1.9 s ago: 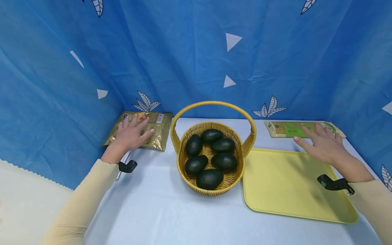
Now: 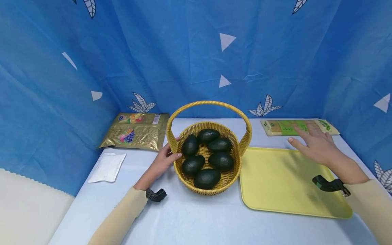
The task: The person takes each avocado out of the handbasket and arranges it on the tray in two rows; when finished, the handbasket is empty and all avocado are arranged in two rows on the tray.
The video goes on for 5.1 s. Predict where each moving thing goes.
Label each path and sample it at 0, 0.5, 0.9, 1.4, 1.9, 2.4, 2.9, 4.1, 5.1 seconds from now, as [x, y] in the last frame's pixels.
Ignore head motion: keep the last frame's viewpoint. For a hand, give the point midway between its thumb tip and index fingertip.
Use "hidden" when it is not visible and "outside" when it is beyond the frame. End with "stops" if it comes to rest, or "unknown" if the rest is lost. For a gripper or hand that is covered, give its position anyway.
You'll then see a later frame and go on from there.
dark green avocado: [207, 178] [207, 178] [207, 178] [207, 178] [207, 180] [208, 180] [209, 179] [215, 171] [248, 167]
right hand: [294, 131] [275, 142] [252, 157] [219, 167] [203, 182] [202, 188] [203, 187] [209, 176] [244, 166]

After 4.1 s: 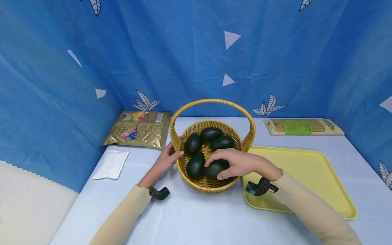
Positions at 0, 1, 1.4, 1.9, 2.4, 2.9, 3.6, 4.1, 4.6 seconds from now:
dark green avocado: [218, 170] [252, 166] [261, 168] [259, 158] [254, 156] [254, 155] [251, 153] stops
right hand: [212, 174] [248, 165] [258, 166] [256, 153] [251, 150] [251, 148] [255, 145] [259, 143] [263, 144]

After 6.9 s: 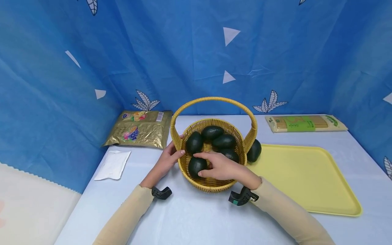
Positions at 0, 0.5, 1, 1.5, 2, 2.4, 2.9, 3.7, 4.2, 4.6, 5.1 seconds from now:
dark green avocado: [197, 166] [199, 171] [202, 172] [204, 171] [204, 169] [204, 168] [205, 168] [211, 162] [226, 163] [245, 162] [266, 160]
right hand: [196, 166] [194, 175] [198, 174] [199, 174] [198, 172] [197, 172] [197, 169] [209, 163] [226, 164] [244, 165] [267, 160]

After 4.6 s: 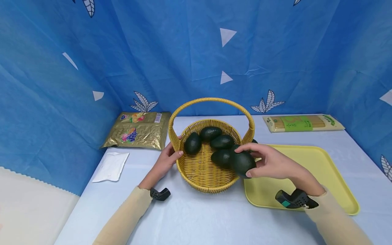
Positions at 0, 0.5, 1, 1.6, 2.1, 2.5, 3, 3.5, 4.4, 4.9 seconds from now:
dark green avocado: [243, 162] [264, 160] [280, 150] stops
right hand: [242, 165] [264, 160] [281, 149] [283, 148] [281, 151] [281, 150] [281, 147] [281, 147] [287, 144] [303, 138]

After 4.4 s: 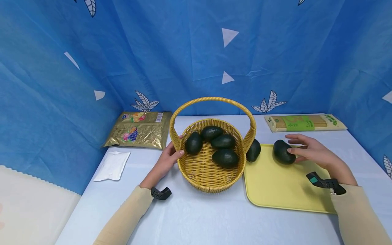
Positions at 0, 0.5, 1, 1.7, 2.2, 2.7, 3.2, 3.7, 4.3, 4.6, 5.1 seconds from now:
dark green avocado: [225, 158] [225, 158] [225, 158] [225, 158] [225, 158] [223, 160] [224, 163] stops
right hand: [288, 144] [304, 138] [294, 142] [254, 158] [223, 158] [219, 159] [217, 165] [215, 168] stops

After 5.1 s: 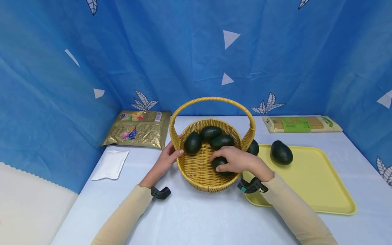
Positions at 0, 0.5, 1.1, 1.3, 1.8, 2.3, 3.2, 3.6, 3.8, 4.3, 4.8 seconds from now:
dark green avocado: [222, 165] [222, 166] [222, 166] [222, 164] [240, 160] [288, 163] [316, 156] stops
right hand: [213, 167] [213, 167] [213, 167] [214, 164] [237, 160] [286, 158] [312, 150] [315, 149] [317, 148] stops

